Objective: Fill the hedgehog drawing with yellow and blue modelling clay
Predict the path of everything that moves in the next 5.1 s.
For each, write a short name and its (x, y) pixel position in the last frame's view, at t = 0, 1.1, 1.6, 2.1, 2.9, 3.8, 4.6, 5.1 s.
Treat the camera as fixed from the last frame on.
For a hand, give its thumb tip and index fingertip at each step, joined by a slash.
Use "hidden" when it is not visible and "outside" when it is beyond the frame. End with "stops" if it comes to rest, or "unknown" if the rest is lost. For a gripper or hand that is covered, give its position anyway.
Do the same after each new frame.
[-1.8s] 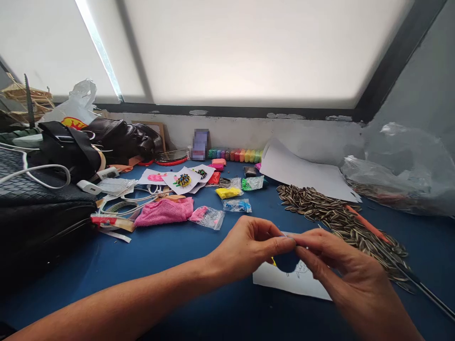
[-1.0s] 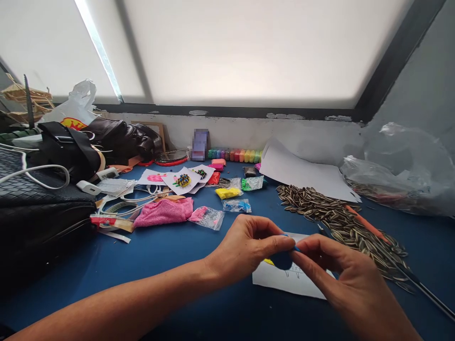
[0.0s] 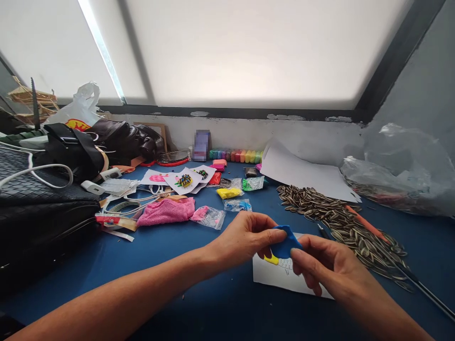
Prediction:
flattened piece of blue modelling clay: (285, 242) (301, 258) (293, 255) stops
left hand: (301, 234)/(283, 245) (271, 272)/(279, 243) (271, 275)/(281, 245) (271, 274)/(282, 245) (269, 273)/(284, 245) (268, 270)/(289, 250) stops
right hand: (286, 247)/(289, 265) (298, 242)/(296, 253) (292, 242)/(291, 251) (293, 245)/(287, 245) (291, 260)/(285, 262) unknown

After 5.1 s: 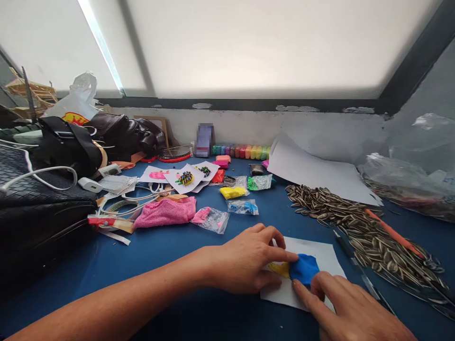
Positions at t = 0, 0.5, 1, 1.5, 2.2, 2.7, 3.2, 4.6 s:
flattened piece of blue modelling clay: (304, 268) (305, 271) (307, 273) (311, 274) (315, 277) (315, 279) (316, 279) (305, 274)
left hand: (281, 287)/(303, 266) (279, 287)/(300, 252) (284, 288)/(307, 263) (300, 303)/(308, 279) (317, 321)/(312, 289) (315, 322)/(312, 291) (315, 322)/(316, 288) (291, 295)/(291, 263)

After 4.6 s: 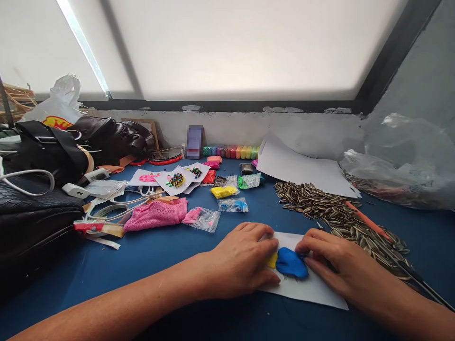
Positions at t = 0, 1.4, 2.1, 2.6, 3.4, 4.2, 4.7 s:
left hand: (278, 283)/(278, 255) (304, 288)/(295, 281) (305, 257)/(287, 251) (266, 274)/(279, 240) (266, 274)/(281, 244) (267, 275)/(280, 239) (267, 274)/(277, 252)
right hand: (305, 253)/(298, 263) (285, 263)/(293, 269) (289, 263)/(291, 256) (288, 249)/(287, 254) (282, 244)/(279, 251) (282, 249)/(272, 252) (293, 256)/(275, 254)

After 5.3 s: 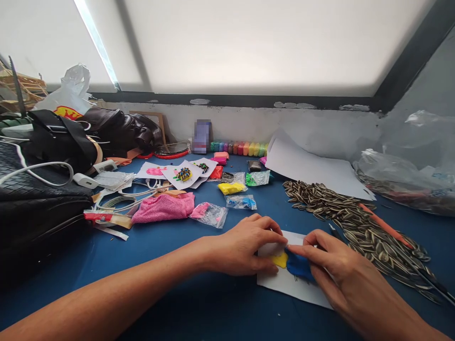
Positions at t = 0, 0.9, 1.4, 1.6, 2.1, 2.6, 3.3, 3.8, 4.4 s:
left hand: (277, 274)/(289, 250) (277, 276)/(294, 242) (278, 275)/(294, 242) (277, 274)/(293, 249) (276, 271)/(293, 258) (276, 275)/(294, 261) (274, 272)/(301, 260) stops
right hand: (308, 255)/(283, 250) (313, 254)/(288, 253) (318, 254)/(288, 252) (324, 258)/(289, 248) (325, 263)/(288, 254) (328, 260)/(294, 252) (323, 257)/(295, 254) (339, 255)/(310, 254) (335, 265)/(310, 268)

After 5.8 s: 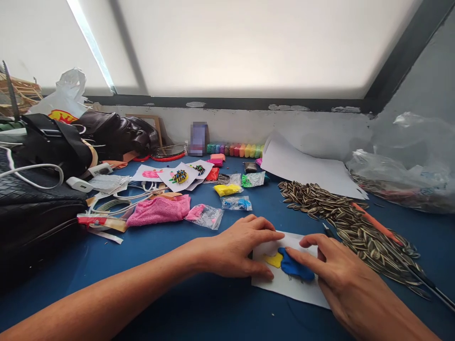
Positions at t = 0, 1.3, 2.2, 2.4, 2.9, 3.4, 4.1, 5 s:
left hand: (276, 279)/(290, 240) (283, 281)/(292, 251) (284, 281)/(290, 247) (285, 280)/(289, 249) (282, 281)/(290, 249) (286, 282)/(292, 252) (283, 280)/(294, 251) (279, 283)/(292, 247)
right hand: (321, 266)/(284, 251) (319, 278)/(291, 271) (319, 276)/(285, 260) (318, 276)/(285, 261) (317, 278)/(282, 263) (307, 272)/(304, 276) (292, 262)/(296, 258) (295, 265)/(301, 246)

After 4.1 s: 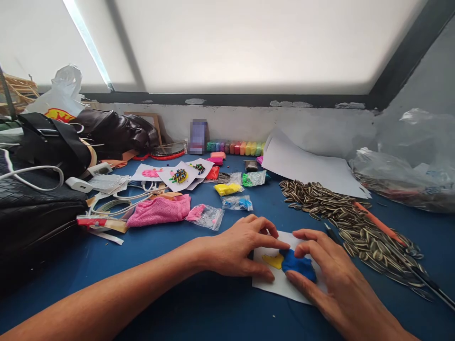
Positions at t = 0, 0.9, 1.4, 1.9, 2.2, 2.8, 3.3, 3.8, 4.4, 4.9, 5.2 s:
left hand: (285, 283)/(296, 253) (280, 286)/(294, 249) (281, 289)/(299, 252) (287, 293)/(299, 252) (288, 295)/(300, 254) (289, 294)/(302, 255) (288, 294)/(302, 255) (288, 293)/(302, 257) (288, 294)/(301, 256) (287, 292)/(305, 271) (287, 290)/(304, 271)
right hand: (293, 264)/(298, 260) (296, 266)/(302, 247) (302, 268)/(305, 245) (304, 271)/(312, 243) (305, 267)/(315, 240) (309, 264)/(314, 247) (310, 265)/(315, 244) (307, 271)/(315, 252) (309, 271)/(309, 259) (308, 269)/(315, 277) (332, 254)/(311, 253)

